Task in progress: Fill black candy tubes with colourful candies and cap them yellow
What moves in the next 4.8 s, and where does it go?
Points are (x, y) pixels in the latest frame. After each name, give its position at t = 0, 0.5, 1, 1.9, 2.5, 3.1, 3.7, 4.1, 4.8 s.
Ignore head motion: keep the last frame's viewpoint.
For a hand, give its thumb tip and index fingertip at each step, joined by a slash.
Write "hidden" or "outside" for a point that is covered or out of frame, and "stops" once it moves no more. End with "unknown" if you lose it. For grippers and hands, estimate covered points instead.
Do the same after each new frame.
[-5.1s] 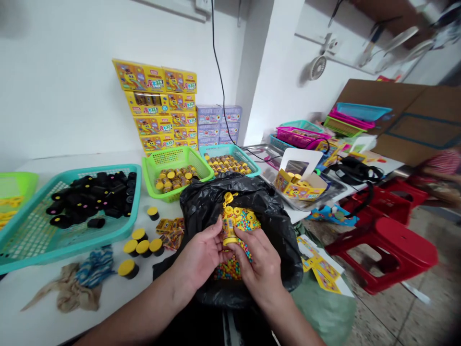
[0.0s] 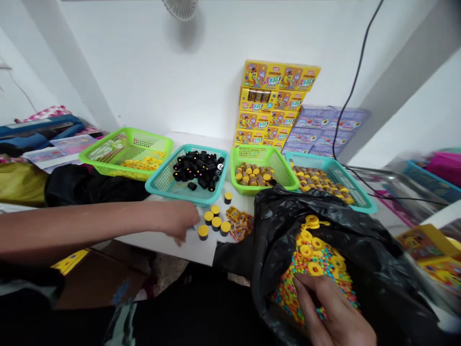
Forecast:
black candy tube with yellow cap: (225, 229) (225, 229) (235, 219) (303, 267) (297, 256) (309, 281) (307, 275) (315, 298) (314, 295)
yellow printed sticker label: hidden hidden hidden (237, 230) (262, 223) (281, 239) (297, 267) (306, 282) (294, 284)
left hand: (187, 239)/(187, 231) (187, 224)/(180, 227) (221, 210)/(217, 215) (247, 220)/(239, 220) (263, 211)/(254, 218) (289, 235)/(281, 243) (309, 276)/(287, 282) unknown

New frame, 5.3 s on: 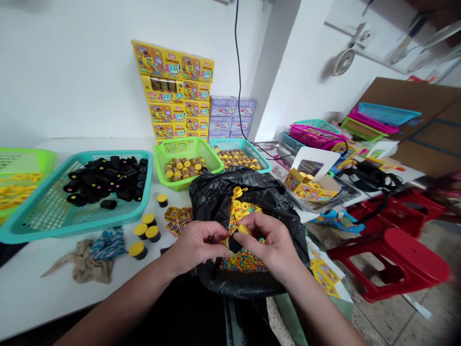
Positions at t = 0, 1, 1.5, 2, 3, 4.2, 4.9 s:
black candy tube with yellow cap: (238, 238) (237, 246) (234, 242) (232, 238) (233, 225) (235, 231) (240, 233)
yellow printed sticker label: (231, 233) (230, 248) (226, 244) (230, 242) (230, 219) (232, 220) (238, 223)
left hand: (234, 253)/(229, 245) (237, 260)/(232, 247) (241, 255)/(228, 246) (231, 235)/(233, 232) (228, 209)/(232, 218) (233, 215)/(239, 220) (238, 217)/(242, 224)
right hand: (236, 234)/(239, 232) (239, 250)/(236, 243) (232, 244)/(233, 242) (234, 252)/(224, 225) (235, 234)/(231, 216) (240, 234)/(233, 222) (243, 236)/(239, 225)

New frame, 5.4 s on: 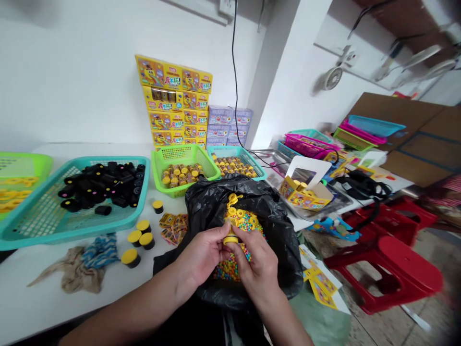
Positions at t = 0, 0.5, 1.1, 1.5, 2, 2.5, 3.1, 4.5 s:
left hand: (229, 223)/(236, 229) (229, 223)/(234, 229) (229, 224)/(230, 230) (231, 229)/(230, 231) (230, 227)/(220, 234) (231, 228)/(221, 235) (229, 226)/(223, 231) (232, 225)/(238, 232)

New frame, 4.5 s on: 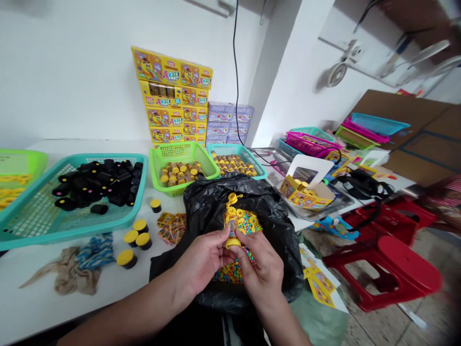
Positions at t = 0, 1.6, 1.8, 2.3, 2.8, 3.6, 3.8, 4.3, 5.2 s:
black candy tube with yellow cap: (233, 239) (234, 240) (239, 241) (191, 168) hidden hidden hidden hidden hidden
black candy tube with yellow cap: (144, 241) (144, 241) (144, 241) (144, 241) (144, 241) (144, 241) (143, 240) (159, 235) (274, 229)
yellow printed sticker label: hidden hidden hidden hidden (233, 243) (233, 243) hidden hidden (240, 231)
left hand: (231, 226)/(237, 233) (239, 220)/(232, 227) (245, 224)/(236, 226) (200, 156)/(191, 159) unknown

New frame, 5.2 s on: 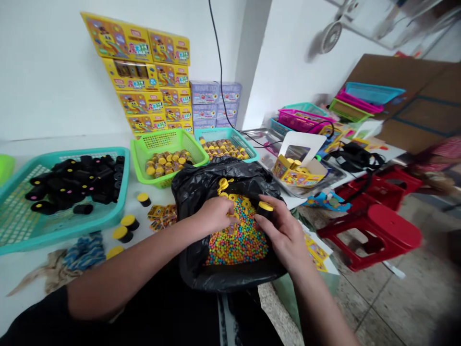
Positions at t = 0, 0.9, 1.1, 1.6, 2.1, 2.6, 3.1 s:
black candy tube with yellow cap: (264, 210) (248, 232) (250, 231) (255, 224) (233, 224) stops
yellow printed sticker label: (233, 215) (235, 222) (236, 222) (227, 230) (221, 231) (222, 224) (222, 217)
left hand: (240, 219)/(232, 217) (239, 227)/(240, 222) (238, 227)/(242, 223) (233, 231)/(221, 236) (227, 239)/(213, 238) (226, 241)/(213, 236) (227, 236)/(220, 232)
right hand: (256, 215)/(259, 197) (239, 228)/(241, 227) (243, 226)/(242, 225) (248, 220)/(250, 213) (226, 217)/(226, 214) (218, 216)/(222, 219) (221, 216)/(228, 219)

